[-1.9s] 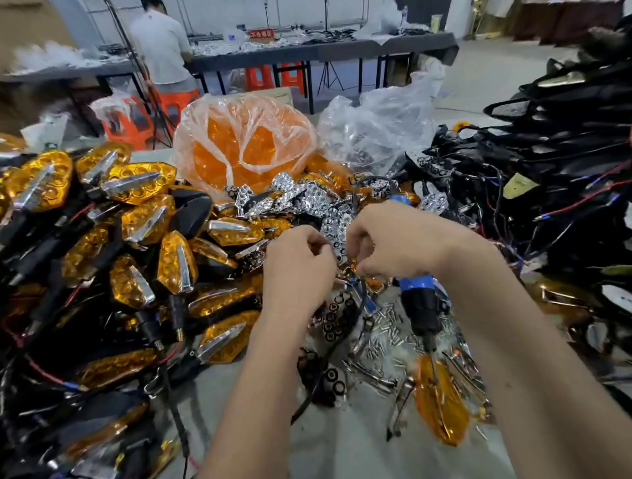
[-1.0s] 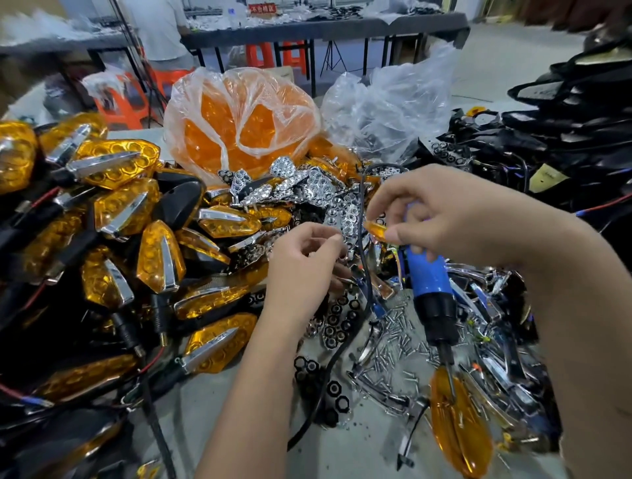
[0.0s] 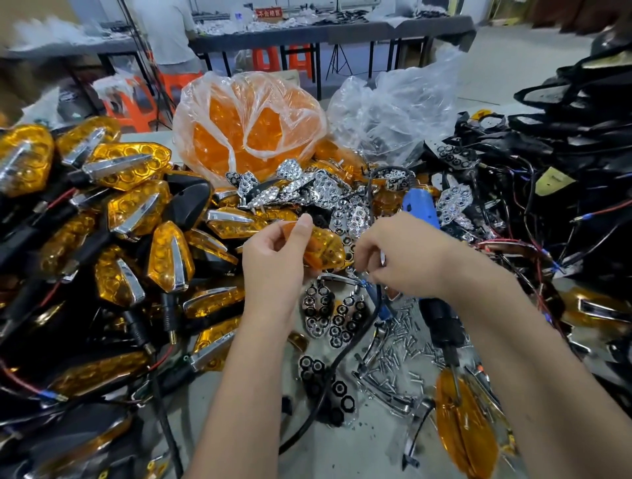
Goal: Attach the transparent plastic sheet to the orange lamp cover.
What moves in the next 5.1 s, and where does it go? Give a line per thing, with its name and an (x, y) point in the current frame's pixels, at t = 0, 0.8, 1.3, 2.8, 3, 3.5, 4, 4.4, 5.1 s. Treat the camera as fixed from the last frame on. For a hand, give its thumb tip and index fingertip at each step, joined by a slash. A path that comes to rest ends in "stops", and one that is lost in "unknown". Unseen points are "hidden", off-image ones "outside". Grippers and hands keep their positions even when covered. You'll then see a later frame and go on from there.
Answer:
orange lamp cover: (318, 247) (318, 242) (321, 244) (320, 238) (323, 240) (325, 244) (325, 245) (317, 228) (325, 232)
small transparent plastic strip: hidden (352, 224) (363, 201) (348, 202) (330, 221) (326, 223) (324, 228) (327, 226) (335, 236)
left hand: (304, 214)/(314, 233) (290, 210)/(314, 223) (298, 211)/(322, 230) (292, 203)/(315, 214) (302, 204)/(327, 217) (309, 205)/(334, 221) (313, 209)/(330, 221) (323, 217)/(320, 204) (334, 224)/(332, 219)
right hand: (371, 270)/(358, 271) (352, 227)/(351, 223) (360, 210)/(371, 205) (355, 208)/(347, 197) (341, 222)/(328, 215) (338, 224)/(332, 220) (328, 232)/(324, 223) (331, 232)/(334, 225) (328, 246)/(330, 242)

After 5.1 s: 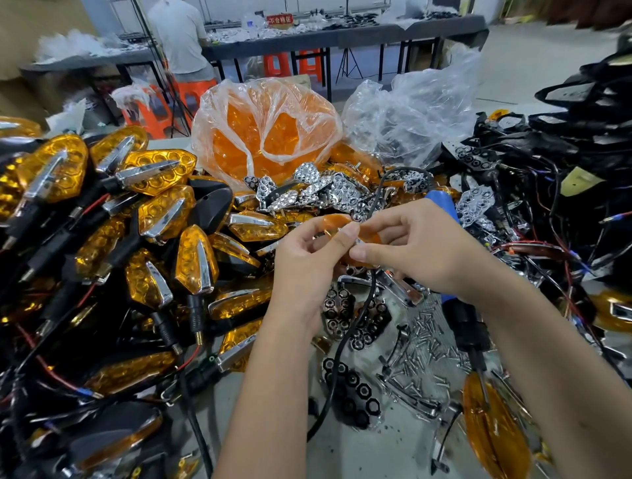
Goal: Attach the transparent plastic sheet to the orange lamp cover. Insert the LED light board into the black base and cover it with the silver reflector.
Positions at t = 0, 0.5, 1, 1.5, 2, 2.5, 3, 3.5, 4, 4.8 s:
orange lamp cover: (348, 235) (352, 226) (353, 224) (348, 218) (333, 220) (313, 287) (333, 302) stops
small transparent plastic strip: (357, 239) (355, 232) (353, 228) (350, 225) (334, 231) (335, 271) (335, 306) stops
left hand: (356, 227)/(353, 222) (359, 230)/(355, 214) (363, 230)/(360, 213) (358, 225)/(354, 208) (324, 208)/(334, 205) (288, 204)/(307, 207) (290, 209)/(307, 211) (315, 217)/(332, 221) (425, 210)/(439, 219) (534, 214)/(554, 221)
right hand: (350, 248)/(352, 244) (358, 256)/(361, 244) (357, 256)/(361, 247) (350, 252)/(358, 241) (339, 250)/(346, 238) (312, 304)/(323, 297) (328, 265)/(336, 282) (339, 287)/(344, 287) (458, 202)/(463, 206) (588, 196)/(568, 164)

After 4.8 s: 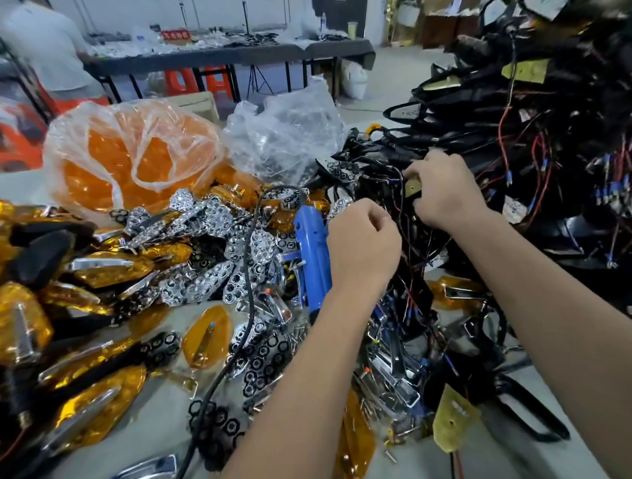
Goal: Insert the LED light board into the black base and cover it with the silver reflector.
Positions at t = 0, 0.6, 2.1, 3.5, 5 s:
black lamp base with cable: (420, 178) (436, 156) (201, 308) (229, 283) (214, 274)
white LED board with yellow back: (413, 186) hidden (210, 292) (232, 260) (223, 248)
left hand: (377, 220)/(392, 225) (379, 195)/(388, 208) (205, 263)/(230, 284) (189, 252)/(236, 256) (223, 263)/(224, 265)
right hand: (426, 198)/(410, 172) (435, 152)/(434, 141) (208, 270)/(201, 270) (217, 242)/(218, 241) (213, 230)/(208, 232)

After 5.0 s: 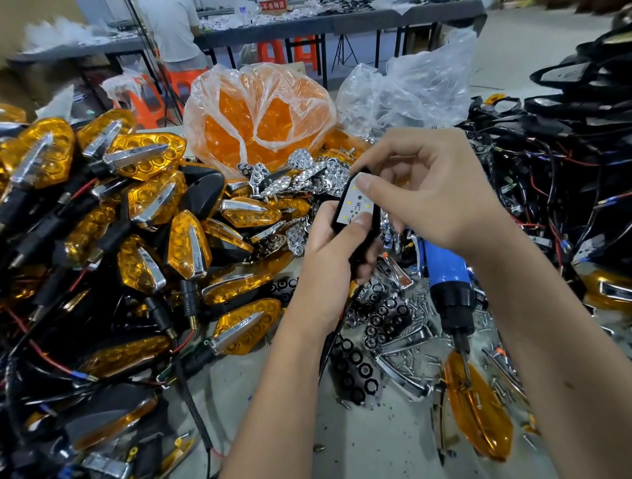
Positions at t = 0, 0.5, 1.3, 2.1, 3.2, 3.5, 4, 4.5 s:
black lamp base with cable: (357, 225) (360, 219) (368, 249) (360, 247) (316, 239) (328, 235) (335, 237) (333, 240)
white LED board with yellow back: (355, 204) (360, 205) (368, 244) (356, 240) (313, 230) (324, 227) (329, 225) (323, 226)
silver reflector: hidden hidden hidden hidden (403, 225) (398, 165) (377, 212) (365, 222)
left hand: (367, 216)/(366, 219) (372, 233)/(360, 218) (364, 224)/(373, 213) (355, 214)/(366, 209) (307, 223)/(330, 226) (320, 223)/(339, 221) (323, 218)/(338, 215) (318, 221)/(328, 219)
right hand: (364, 182)/(360, 184) (369, 179)/(361, 178) (365, 220)/(363, 222) (354, 217)/(355, 217) (375, 255)/(354, 228) (382, 174)/(362, 167) (333, 245)/(352, 227) (335, 229)/(346, 241)

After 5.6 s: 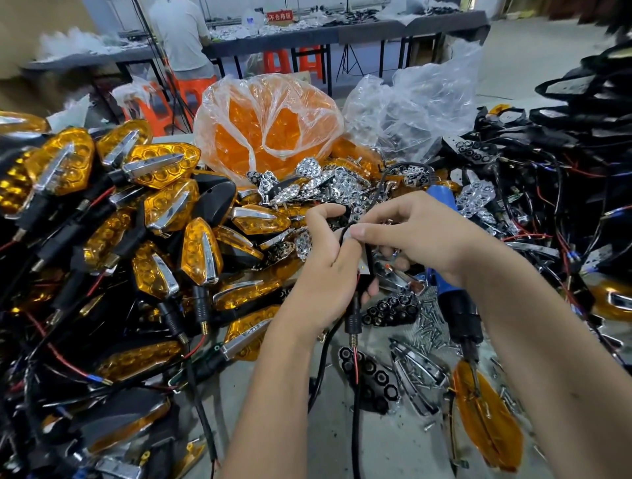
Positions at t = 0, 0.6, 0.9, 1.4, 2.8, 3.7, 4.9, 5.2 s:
black lamp base with cable: (360, 265) (373, 259) (373, 249) (374, 245) (351, 253) (349, 261) (347, 252) (343, 251)
white LED board with yellow back: (360, 257) (372, 248) (374, 238) (374, 233) (348, 244) hidden hidden hidden
silver reflector: hidden hidden hidden hidden (389, 209) (356, 244) (345, 236) (343, 236)
left hand: (354, 229)/(351, 212) (376, 252)/(366, 223) (373, 244)/(377, 244) (375, 246)/(375, 236) (349, 243)/(364, 236) (338, 243)/(354, 233) (326, 226)/(359, 218) (334, 227)/(359, 216)
right hand: (349, 228)/(351, 241) (363, 225)/(366, 236) (369, 211)/(374, 224) (368, 203)/(375, 211) (387, 211)/(356, 183) (345, 249)/(334, 216) (334, 242)/(346, 222) (345, 241)/(351, 223)

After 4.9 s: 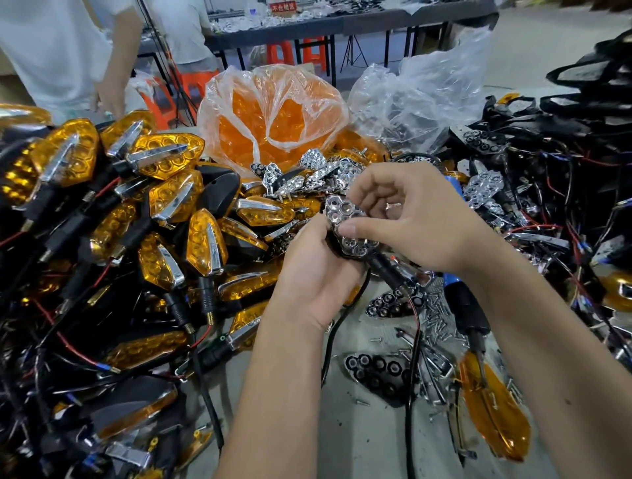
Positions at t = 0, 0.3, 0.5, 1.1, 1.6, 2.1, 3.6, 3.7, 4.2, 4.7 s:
black lamp base with cable: (353, 243) (349, 242) (349, 238) (369, 235) (368, 226) (374, 214) (368, 223) (368, 224) (358, 230) (352, 229)
silver reflector: (351, 226) (349, 226) (346, 222) (358, 226) (359, 221) (367, 209) (360, 217) (360, 219) (350, 227) (343, 224)
left hand: (331, 216)/(365, 208) (339, 217)/(365, 207) (344, 212)/(370, 197) (348, 223)/(356, 207) (332, 222)/(355, 205) (354, 207)/(363, 219) (351, 212)/(368, 224) (355, 201)/(364, 227) (343, 208)/(353, 217) (339, 198)/(339, 227)
right hand: (340, 232)/(351, 211) (350, 231)/(357, 213) (350, 229)/(367, 201) (362, 229)/(371, 238) (366, 225)/(377, 226) (367, 215)/(383, 219) (363, 218)/(379, 232) (363, 220)/(378, 232) (354, 219)/(361, 242) (348, 224)/(355, 242)

